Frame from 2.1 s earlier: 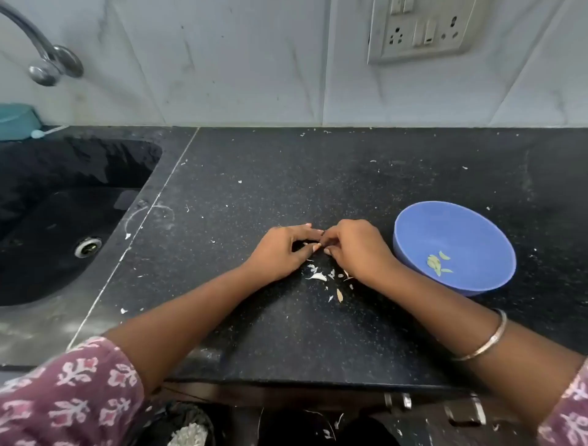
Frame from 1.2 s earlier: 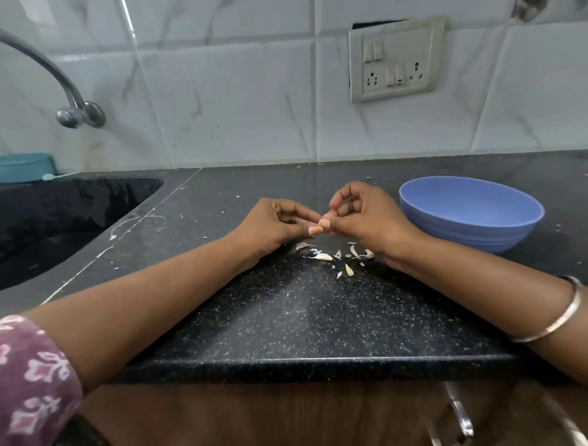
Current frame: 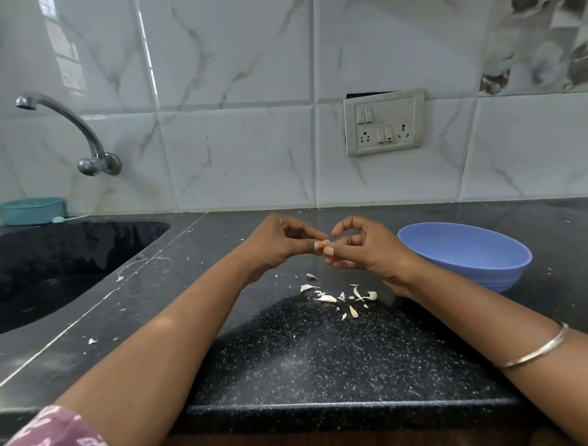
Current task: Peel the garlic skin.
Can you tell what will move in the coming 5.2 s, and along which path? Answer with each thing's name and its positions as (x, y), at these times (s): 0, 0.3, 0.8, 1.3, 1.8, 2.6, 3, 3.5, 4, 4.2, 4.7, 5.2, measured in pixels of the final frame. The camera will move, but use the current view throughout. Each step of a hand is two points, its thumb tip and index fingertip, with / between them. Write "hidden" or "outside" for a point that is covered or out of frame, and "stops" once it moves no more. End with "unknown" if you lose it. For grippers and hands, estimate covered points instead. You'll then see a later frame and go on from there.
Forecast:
small garlic clove: (328, 243) (331, 241) (334, 241) (337, 243) (336, 235) (333, 233) (337, 234) (335, 231) (335, 233) (337, 234) (336, 234) (332, 241)
left hand: (322, 248)/(324, 241) (324, 249)/(327, 242) (331, 248)/(330, 241) (334, 250)/(333, 242) (333, 242)/(333, 236) (328, 240)/(330, 235) (330, 241)/(332, 237) (328, 237)/(331, 232) (327, 240)/(330, 234) (329, 242)/(332, 236) (332, 239)/(336, 234) (303, 218)/(305, 218)
right hand: (326, 250)/(332, 235) (331, 244)/(332, 246) (334, 243)/(334, 247) (336, 243)/(336, 248) (336, 236)/(334, 240) (338, 237)/(348, 222) (337, 238)/(345, 224) (339, 232)/(348, 215) (337, 235)/(343, 215) (338, 236)/(343, 217) (337, 235)/(347, 219) (333, 241)/(334, 234)

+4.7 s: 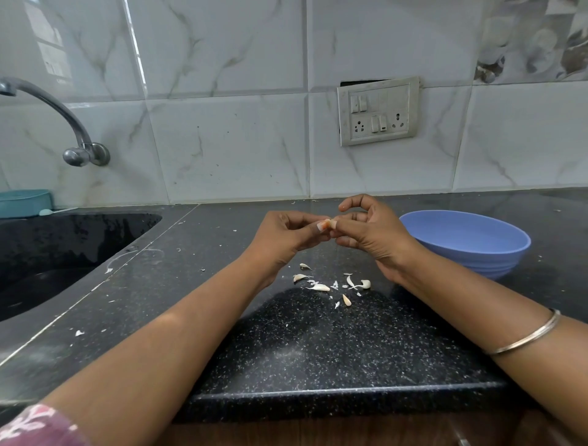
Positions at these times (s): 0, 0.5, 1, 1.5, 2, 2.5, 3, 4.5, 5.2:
left hand: (325, 228)/(329, 223) (295, 207)/(298, 207) (321, 228)/(316, 222) (326, 228)/(322, 225) (325, 225)/(327, 233) (325, 225)/(325, 231) (324, 222)/(321, 225) (327, 230)/(326, 233) (323, 228)/(322, 231)
right hand: (331, 224)/(340, 208) (326, 230)/(328, 222) (328, 226)/(322, 223) (330, 225)/(331, 214) (330, 226)/(334, 208) (329, 230)/(336, 210) (331, 225)/(333, 211) (331, 232)/(332, 214) (329, 239)/(331, 216)

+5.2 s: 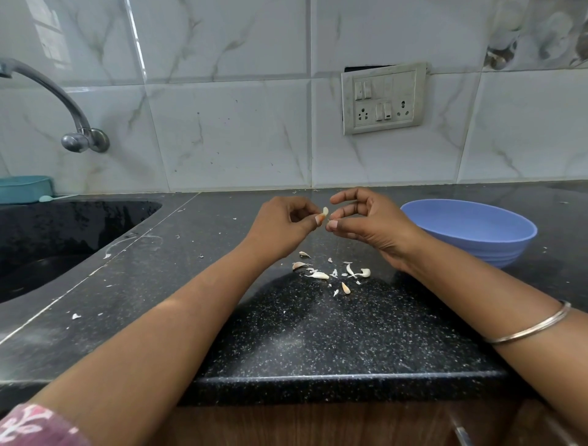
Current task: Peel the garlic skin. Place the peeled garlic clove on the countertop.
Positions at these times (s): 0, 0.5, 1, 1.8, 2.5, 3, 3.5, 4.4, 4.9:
small garlic clove: (325, 211) (319, 206) (328, 218) (329, 219) (330, 216) (329, 224) (321, 221) (363, 251) (363, 252)
left hand: (323, 215)/(322, 219) (316, 213)/(317, 215) (328, 223)/(327, 226) (325, 220)/(328, 222) (313, 220)/(311, 221) (325, 226)/(327, 227) (320, 226)/(315, 224) (327, 229)/(321, 234) (307, 226)/(323, 224)
right hand: (329, 227)/(331, 203) (326, 229)/(325, 214) (330, 214)/(331, 212) (331, 217)/(330, 216) (330, 218)/(329, 214) (328, 222)/(330, 220) (328, 216)/(327, 224) (361, 245)/(362, 249) (354, 234)/(330, 217)

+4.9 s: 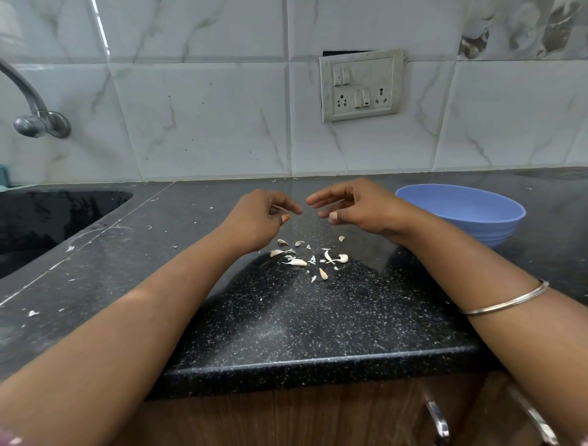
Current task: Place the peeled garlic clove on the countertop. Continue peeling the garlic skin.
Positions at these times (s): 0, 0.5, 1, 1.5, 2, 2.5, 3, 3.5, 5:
small garlic clove: (282, 242) (282, 242) (283, 242) (288, 234) (298, 218) (305, 199) (305, 203) (304, 204) (308, 197)
left hand: (285, 214)/(301, 211) (274, 233)/(291, 230) (281, 240)/(283, 237) (286, 235)/(287, 228) (298, 226)/(297, 209) (303, 207)/(301, 201) (304, 209)/(301, 206) (299, 208)/(298, 206) (299, 198)/(308, 194)
right hand: (332, 220)/(308, 204) (304, 229)/(309, 220) (309, 239)/(296, 236) (309, 241)/(301, 231) (300, 221)/(303, 214) (307, 205)/(311, 195) (304, 208)/(313, 198) (308, 207)/(317, 193) (310, 198)/(322, 182)

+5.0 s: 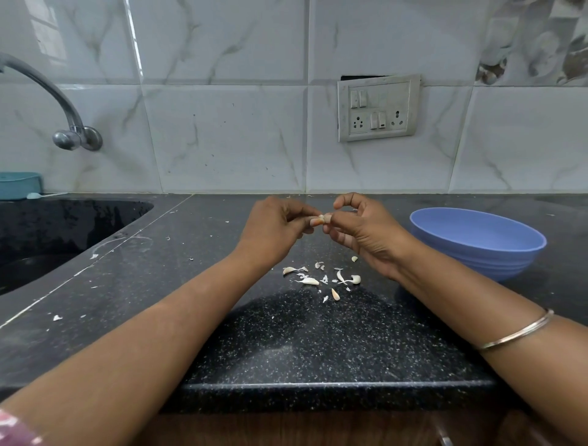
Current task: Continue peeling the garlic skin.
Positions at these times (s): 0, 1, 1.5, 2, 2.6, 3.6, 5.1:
small garlic clove: (322, 217) (302, 207) (312, 215) (322, 218) (319, 215) (321, 225) (319, 224)
left hand: (313, 218)/(322, 214) (303, 213)/(307, 208) (316, 223)/(313, 218) (319, 220)/(321, 223) (320, 219)/(323, 223) (319, 218)/(316, 219) (315, 222)/(317, 225)
right hand: (324, 218)/(337, 203) (317, 226)/(315, 222) (319, 205)/(317, 216) (321, 215)/(322, 219) (319, 214)/(320, 216) (320, 217)/(319, 218) (324, 224)/(319, 220)

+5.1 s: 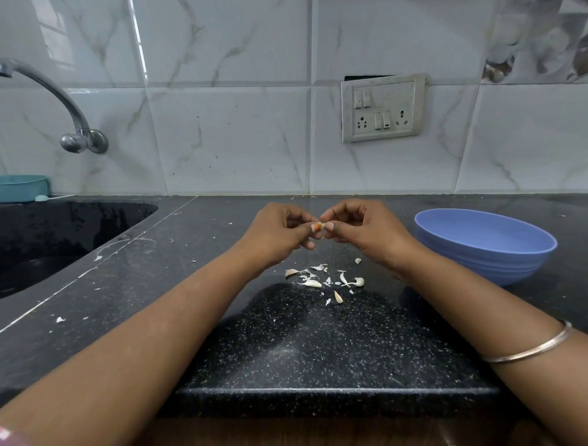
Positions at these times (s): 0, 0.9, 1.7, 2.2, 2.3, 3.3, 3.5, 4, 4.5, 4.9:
small garlic clove: (322, 225) (323, 216) (324, 215) (322, 216) (322, 216) (325, 215) (324, 216) (324, 221) (317, 212) (312, 209)
left hand: (318, 224)/(320, 227) (316, 216)/(319, 219) (320, 217)/(323, 222) (321, 218)/(322, 224) (320, 217)/(321, 223) (320, 215)/(320, 218) (320, 217)/(322, 220) (321, 222)/(325, 229) (314, 219)/(316, 214) (314, 217)/(312, 210)
right hand: (327, 226)/(322, 222) (333, 219)/(329, 214) (326, 219)/(323, 214) (325, 220)/(321, 218) (326, 216)/(322, 217) (326, 214)/(325, 220) (326, 216)/(327, 220) (322, 219)/(325, 222) (334, 211)/(326, 219) (318, 233)/(323, 232)

